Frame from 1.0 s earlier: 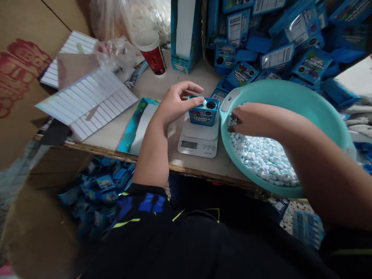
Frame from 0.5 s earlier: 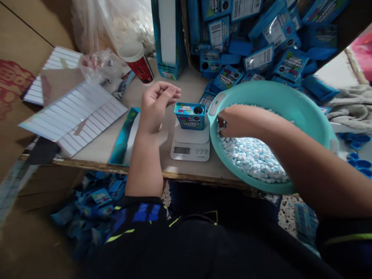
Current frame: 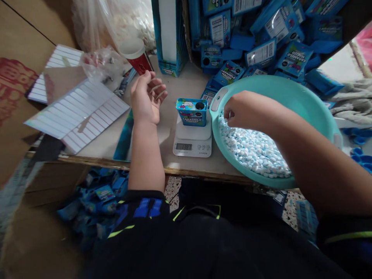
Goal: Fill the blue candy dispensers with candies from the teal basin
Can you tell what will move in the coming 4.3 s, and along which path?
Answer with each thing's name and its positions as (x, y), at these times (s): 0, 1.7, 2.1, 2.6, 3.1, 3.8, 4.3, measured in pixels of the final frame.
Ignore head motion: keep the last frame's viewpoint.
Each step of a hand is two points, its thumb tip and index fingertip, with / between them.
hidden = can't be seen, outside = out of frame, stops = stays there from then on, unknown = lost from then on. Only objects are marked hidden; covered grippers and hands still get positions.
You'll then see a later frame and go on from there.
left hand: (143, 66)/(152, 75) (186, 85)/(187, 92) (161, 72)/(165, 81) (154, 73)/(138, 59) (158, 78)/(143, 66) (167, 78)/(166, 76) (166, 83)/(167, 80)
right hand: (233, 120)/(229, 124) (221, 126)/(224, 122) (219, 134)/(224, 128) (230, 128)/(229, 126) (217, 99)/(213, 100) (198, 109)/(186, 106) (228, 101)/(228, 107)

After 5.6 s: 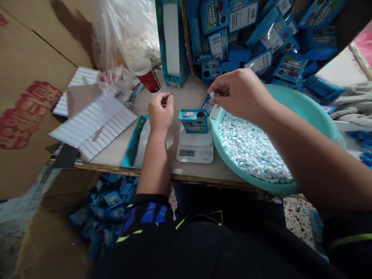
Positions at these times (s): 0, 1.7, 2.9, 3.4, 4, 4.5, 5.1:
teal cardboard display tray: (138, 143) (138, 143) (138, 143) (138, 143) (135, 145) (166, 135) (163, 136)
left hand: (170, 97)/(172, 95) (172, 104)/(176, 100) (172, 103)/(175, 101) (173, 104)/(176, 101) (162, 126)/(155, 123) (172, 115)/(172, 116) (158, 136)/(156, 130)
right hand: (209, 100)/(209, 100) (229, 131)/(230, 130) (219, 105)/(219, 110) (215, 104)/(204, 105) (223, 108)/(218, 99) (227, 113)/(221, 110) (193, 126)/(187, 100)

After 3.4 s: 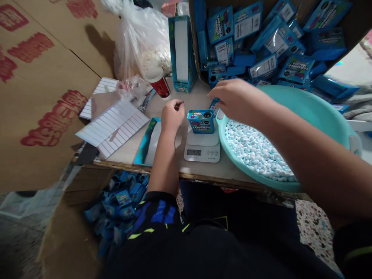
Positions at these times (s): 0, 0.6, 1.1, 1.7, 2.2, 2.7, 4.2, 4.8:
blue candy dispenser: (201, 121) (201, 121) (201, 121) (198, 122) (171, 111) (172, 113) (173, 110) (173, 110)
teal cardboard display tray: (149, 143) (147, 144) (175, 135) (172, 136) (171, 138) (169, 139) (168, 136) (168, 136)
blue candy dispenser: (217, 74) (217, 74) (217, 74) (217, 74) (217, 74) (217, 74) (210, 76) (210, 67)
left hand: (181, 106)/(184, 103) (171, 127)/(165, 124) (180, 117)/(180, 118) (167, 137)/(166, 131) (166, 143)/(166, 136) (158, 149)/(160, 145) (154, 138)/(157, 136) (169, 139)/(165, 130)
right hand: (221, 104)/(211, 105) (229, 108)/(225, 100) (233, 113)/(227, 111) (200, 125)/(195, 101) (172, 115)/(173, 104) (174, 115)/(171, 105) (202, 92)/(206, 70) (215, 79)/(218, 59)

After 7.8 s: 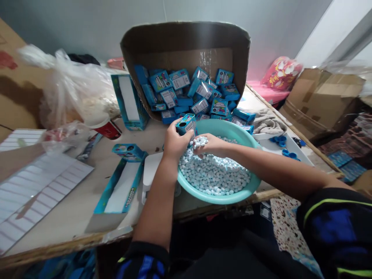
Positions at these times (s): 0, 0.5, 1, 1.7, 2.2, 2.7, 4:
blue candy dispenser: (187, 126) (192, 131) (199, 138) (199, 140) (205, 142) (205, 142) (195, 138)
handful of white and blue candies: (199, 143) (203, 132) (208, 120) (204, 125) (208, 122) (202, 119) hidden
left hand: (192, 131)/(185, 119) (199, 137)/(193, 125) (206, 145)/(206, 135) (206, 145)/(205, 136) unknown

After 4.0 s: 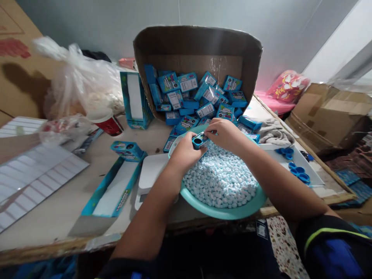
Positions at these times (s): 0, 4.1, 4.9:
blue candy dispenser: (199, 142) (196, 135) (206, 148)
handful of white and blue candies: hidden (200, 160) (210, 134)
left hand: (206, 148)/(200, 141) (200, 140)/(196, 129) (212, 154)/(209, 148)
right hand: (206, 133)/(205, 140) (206, 172)/(197, 160) (201, 122)/(206, 119)

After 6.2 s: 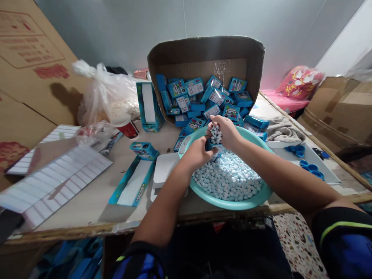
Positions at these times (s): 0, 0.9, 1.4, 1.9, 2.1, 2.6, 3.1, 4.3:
blue candy dispenser: (212, 147) (209, 145) (205, 138) (203, 139) (205, 140) (203, 142) (205, 139) (168, 158)
left hand: (218, 150)/(216, 141) (214, 148)/(213, 137) (209, 141)/(204, 129) (211, 143)/(207, 131) (211, 145)/(206, 134) (212, 142)/(204, 131) (213, 139)/(206, 130) (141, 137)/(146, 141)
right hand: (209, 117)/(216, 126) (211, 111)/(212, 124) (212, 123)/(211, 127) (208, 132)/(205, 139) (207, 134)/(205, 139) (200, 131)/(202, 129) (204, 124)/(202, 117) (204, 158)/(204, 159)

